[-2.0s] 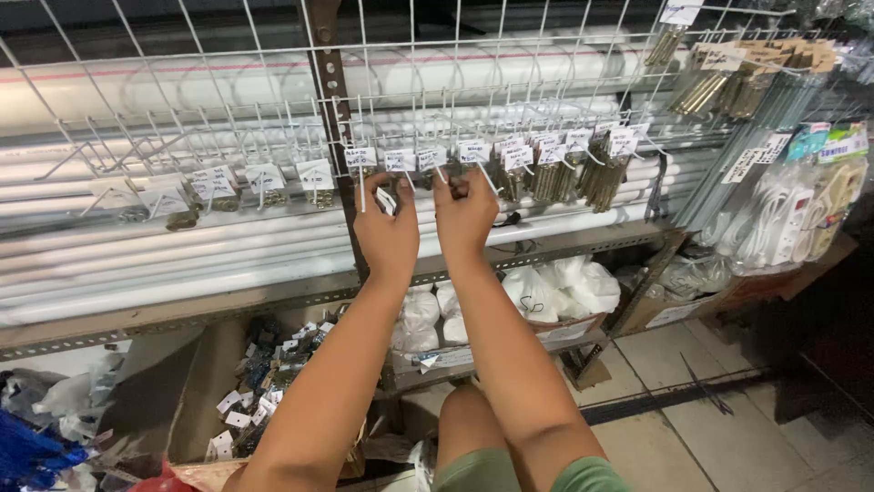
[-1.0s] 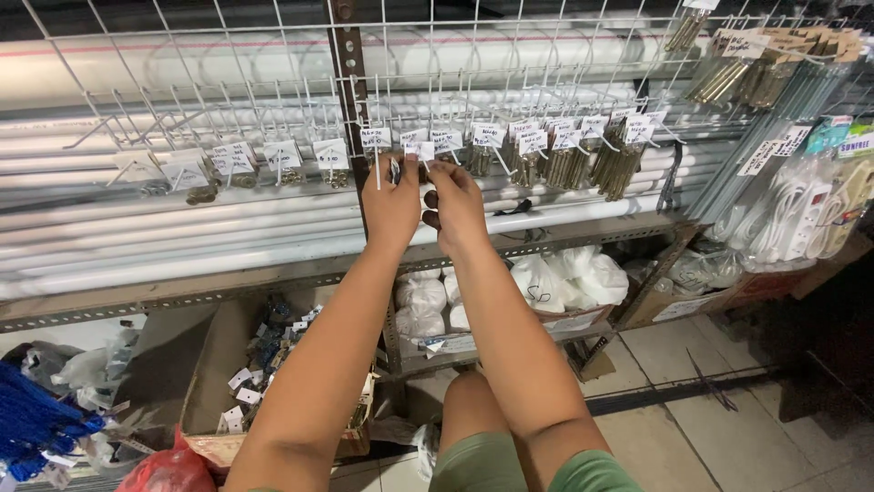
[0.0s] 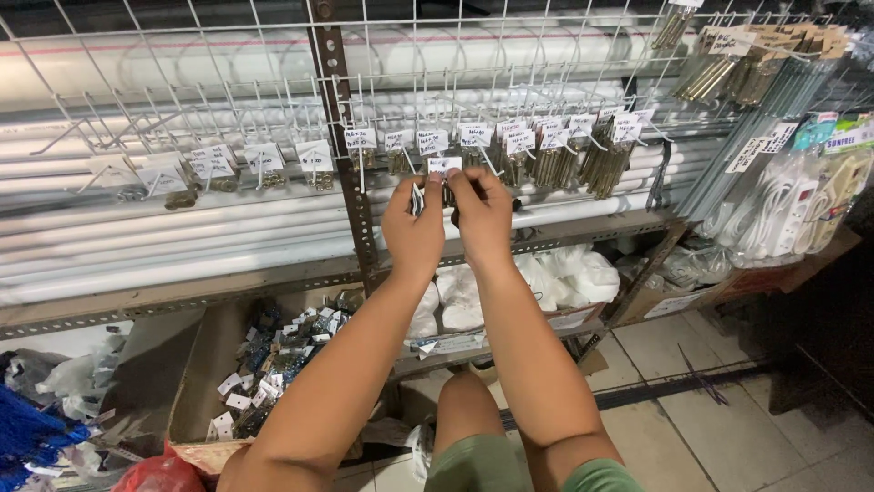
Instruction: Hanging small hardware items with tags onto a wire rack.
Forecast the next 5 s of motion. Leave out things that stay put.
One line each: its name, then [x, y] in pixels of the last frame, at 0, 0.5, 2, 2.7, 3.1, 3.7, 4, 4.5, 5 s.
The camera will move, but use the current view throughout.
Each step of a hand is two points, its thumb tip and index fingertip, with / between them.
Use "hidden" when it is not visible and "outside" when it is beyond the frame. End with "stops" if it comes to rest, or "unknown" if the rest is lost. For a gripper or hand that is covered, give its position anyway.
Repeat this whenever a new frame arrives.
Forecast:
bunch of tagged hardware packets: [417, 198] [394, 191] [412, 203] [405, 186] [356, 308] [360, 196] [355, 186] [356, 192] [360, 193]
white-tagged bolt packet: [444, 172] [432, 146] [432, 146] hidden hidden hidden hidden hidden hidden
white-tagged bolt packet: [399, 145] [399, 145] [444, 177] [440, 164] stops
white-tagged short bolt packet: [359, 142] [359, 142] [359, 142] [359, 142] [359, 142] [359, 142] [359, 142] [371, 156] [365, 160]
left hand: [432, 176]/[432, 179] [409, 171]/[405, 172] [425, 186]/[432, 189] [419, 177]/[414, 172] [373, 291]/[378, 294] [376, 181]/[369, 169] [372, 171]/[364, 166] [362, 179]/[361, 173] [373, 192]/[358, 179]
right hand: [451, 171]/[453, 180] [445, 155]/[446, 165] [453, 178]/[448, 189] [441, 163]/[457, 176] [402, 221]/[405, 214] [395, 165]/[399, 178] [391, 172]/[395, 178] [389, 172]/[395, 175] [388, 169]/[393, 166]

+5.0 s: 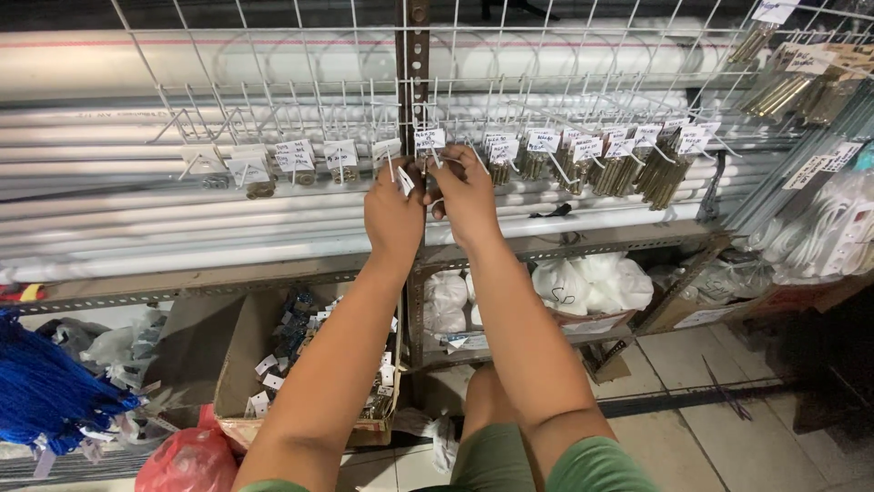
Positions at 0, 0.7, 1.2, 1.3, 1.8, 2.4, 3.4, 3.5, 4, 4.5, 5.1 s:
bunch of tagged hardware packets: [406, 180] [405, 175] [409, 170] [407, 171] [410, 180] [424, 239] [263, 389] [266, 391] [259, 383] [245, 381] [247, 382]
white-tagged short bolt packet: [429, 144] [439, 174] [447, 192] [468, 183] [482, 171] [470, 152] hidden hidden hidden hidden hidden
left hand: [418, 179]/[405, 166] [416, 167]/[415, 169] [416, 160]/[411, 163] [413, 158]/[404, 165] [417, 166]/[407, 174] [440, 227]/[432, 230] [267, 373]/[273, 383] [278, 378]/[277, 386] [273, 374]/[266, 384] [257, 367]/[256, 379] [261, 370]/[258, 380]
right hand: [436, 157]/[439, 155] [453, 180]/[449, 186] [462, 192]/[461, 195] [484, 188]/[481, 191] [496, 174]/[494, 184] [470, 155]/[474, 173] [365, 399]/[367, 391] [369, 412]/[367, 397] [369, 417]/[353, 410] [346, 420]/[350, 411] [355, 426]/[346, 412]

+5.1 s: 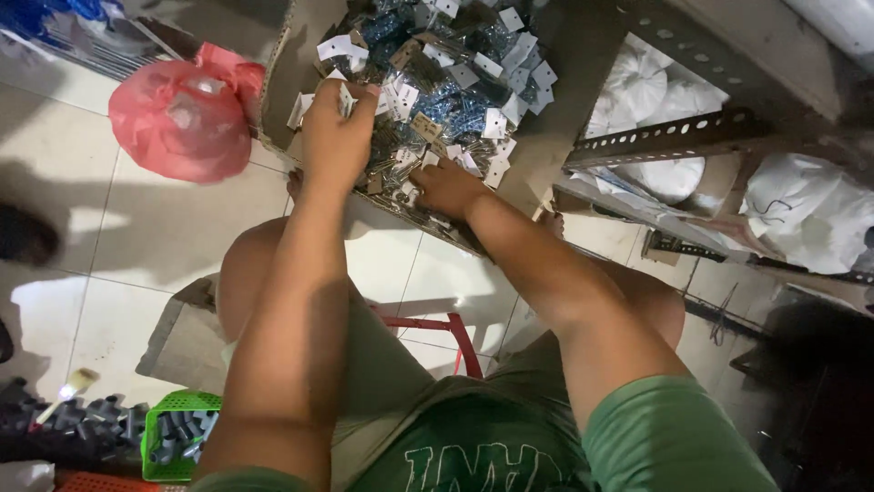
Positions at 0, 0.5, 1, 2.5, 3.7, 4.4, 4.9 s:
bunch of tagged hardware packets: [345, 100] [364, 109] [419, 155] [438, 160] outside outside outside
white-tagged small hardware packet: hidden hidden [456, 174] [464, 163] outside hidden hidden
left hand: [371, 95]/[359, 104] [383, 107]/[373, 118] [439, 160]/[427, 160] [462, 180]/[453, 161] outside outside outside
right hand: [421, 204]/[415, 180] [437, 205]/[436, 200] [460, 182]/[463, 177] [476, 175]/[479, 165] outside outside outside

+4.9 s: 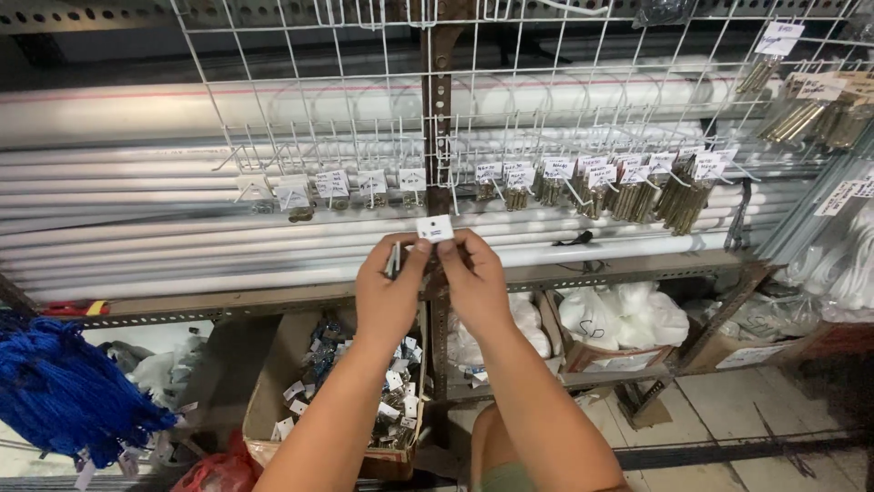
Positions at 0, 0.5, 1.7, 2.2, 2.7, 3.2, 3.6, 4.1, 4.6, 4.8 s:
bunch of tagged hardware packets: [393, 260] [417, 246] [400, 221] [416, 250] [428, 264] [438, 248] [436, 233] [433, 201] [388, 353] [356, 428]
white-tagged nut packet: [434, 232] [454, 225] [450, 183] [450, 183] [450, 183] [450, 183] [450, 183] hidden hidden hidden
white-tagged nut packet: [411, 183] [411, 183] [417, 194] [438, 227] [448, 237] [461, 227] [458, 211] [450, 179] hidden hidden
left hand: [421, 241]/[424, 241] [435, 226]/[443, 241] [408, 208]/[407, 205] [429, 234]/[438, 238] [438, 243]/[448, 263] [447, 229]/[459, 251] [445, 220]/[456, 238] [440, 188]/[446, 203] [399, 343]/[397, 353] [345, 407]/[358, 425]
right hand: [442, 238]/[433, 252] [462, 231]/[460, 253] [461, 233]/[455, 243] [460, 237]/[452, 235] [468, 238]/[465, 248] [479, 227]/[474, 245] [477, 211]/[471, 229] [465, 184]/[464, 198] [428, 352]/[437, 349] [452, 425]/[451, 422]

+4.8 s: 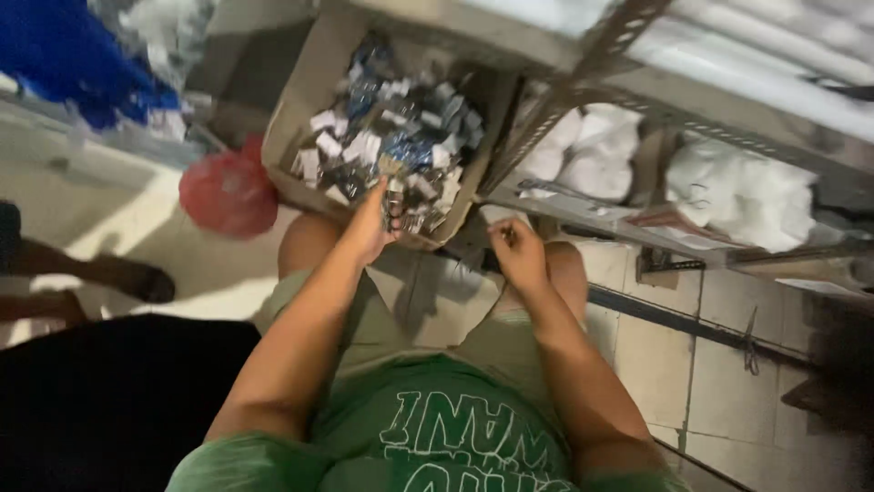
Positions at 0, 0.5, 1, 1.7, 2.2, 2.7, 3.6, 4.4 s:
bunch of tagged hardware packets: [393, 202] [351, 216] [350, 275] hidden hidden hidden [385, 288] [413, 260]
red metal stool: hidden [428, 357] [430, 350] [405, 342] [414, 334] [414, 334] hidden hidden
left hand: [387, 174]/[396, 200] [348, 196]/[348, 224] [380, 261]/[364, 277] [360, 264]/[341, 272] [365, 261]/[363, 270] [371, 259]/[346, 273] [386, 293]/[387, 286] [424, 271]/[419, 262]
right hand: [493, 236]/[493, 233] [438, 337]/[454, 347] [422, 371]/[447, 344] [420, 354]/[420, 338] [424, 279]/[424, 270] [432, 313]/[432, 310] [452, 308]/[454, 305] [416, 265]/[425, 258]

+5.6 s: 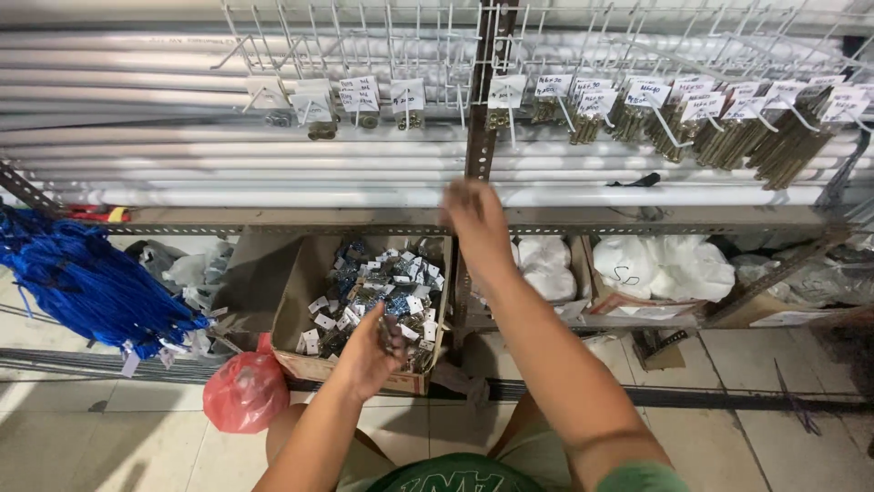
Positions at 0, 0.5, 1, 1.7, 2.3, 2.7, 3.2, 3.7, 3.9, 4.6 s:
bunch of tagged hardware packets: [386, 332] [347, 249] [346, 208] [363, 159] [418, 166] [422, 151] [379, 153] [379, 146] [371, 150] [422, 166]
white-tagged nut packet: [407, 98] [416, 97] [414, 112] [416, 132] [466, 138] [464, 126] [462, 102] stops
white-tagged nut packet: hidden hidden [410, 97] [410, 97] [410, 97] [410, 97] [410, 97] [411, 107] [411, 118] [464, 135]
left hand: [380, 304]/[393, 324] [372, 233]/[359, 250] [376, 189]/[371, 204] [393, 135]/[396, 144] [443, 144]/[449, 149] [443, 130]/[444, 142] [397, 129]/[385, 120] [399, 124]/[395, 118] [394, 127]/[395, 129] [441, 136]/[447, 147]
right hand: [444, 200]/[450, 191] [422, 122]/[431, 134] [417, 122]/[424, 135] [417, 143]/[424, 153] [480, 147]/[474, 165] [476, 131]/[470, 148] [440, 132]/[449, 148] [423, 133]/[425, 132] [426, 145]/[417, 145] [479, 138]/[472, 158]

